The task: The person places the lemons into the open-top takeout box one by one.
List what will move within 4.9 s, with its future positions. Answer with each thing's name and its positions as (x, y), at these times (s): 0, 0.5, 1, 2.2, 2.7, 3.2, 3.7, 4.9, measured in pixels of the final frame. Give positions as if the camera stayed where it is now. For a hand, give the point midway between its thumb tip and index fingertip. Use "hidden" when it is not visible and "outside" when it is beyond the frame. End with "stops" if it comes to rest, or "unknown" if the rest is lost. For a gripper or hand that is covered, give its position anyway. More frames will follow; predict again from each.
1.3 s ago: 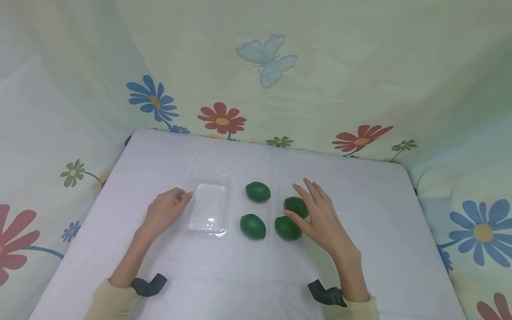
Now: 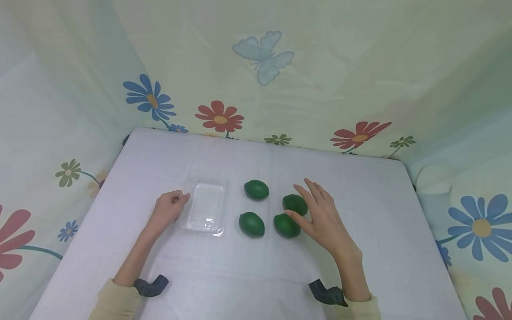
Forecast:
green lemon: (295, 204) (295, 204) (295, 204) (293, 203) (293, 206) (277, 213) (246, 205) (204, 210)
right hand: (303, 201) (305, 199) (300, 197) (298, 200) (295, 205) (279, 212) (248, 207) (208, 214)

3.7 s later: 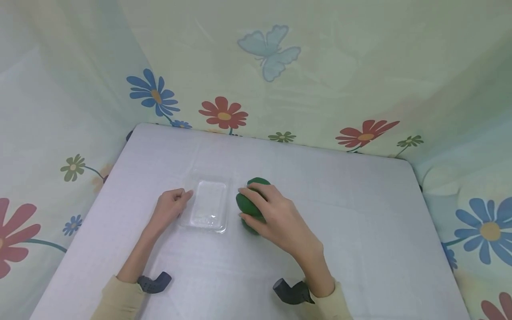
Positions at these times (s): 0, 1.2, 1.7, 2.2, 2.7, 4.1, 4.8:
green lemon: (250, 204) (207, 207) (208, 213) stops
right hand: (251, 206) (211, 211) (211, 216) (211, 215) (214, 214) (251, 224) (256, 221)

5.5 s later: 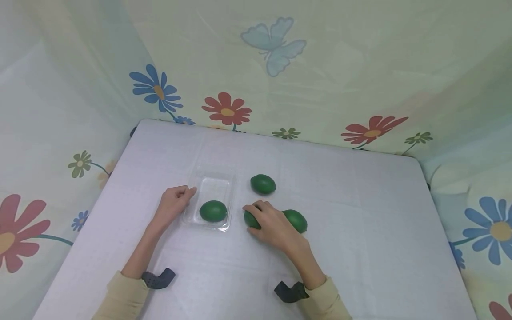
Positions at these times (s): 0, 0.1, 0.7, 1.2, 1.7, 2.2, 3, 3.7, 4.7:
green lemon: (255, 219) (256, 219) (253, 221) (243, 206) (228, 185) (214, 181) (214, 186) stops
right hand: (258, 219) (259, 219) (255, 222) (244, 208) (229, 188) (217, 184) (218, 187) (244, 208) (296, 228)

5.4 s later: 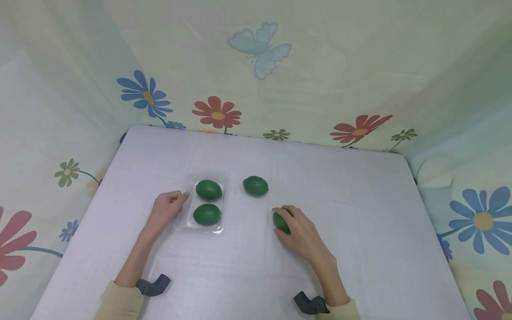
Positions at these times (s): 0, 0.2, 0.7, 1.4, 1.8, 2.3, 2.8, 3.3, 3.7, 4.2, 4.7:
green lemon: (285, 220) (285, 220) (285, 227) (267, 219) (241, 186) (219, 190) (211, 197) stops
right hand: (286, 220) (287, 221) (286, 227) (266, 222) (240, 189) (220, 194) (214, 201) (220, 200) (245, 197) (261, 188) (257, 187)

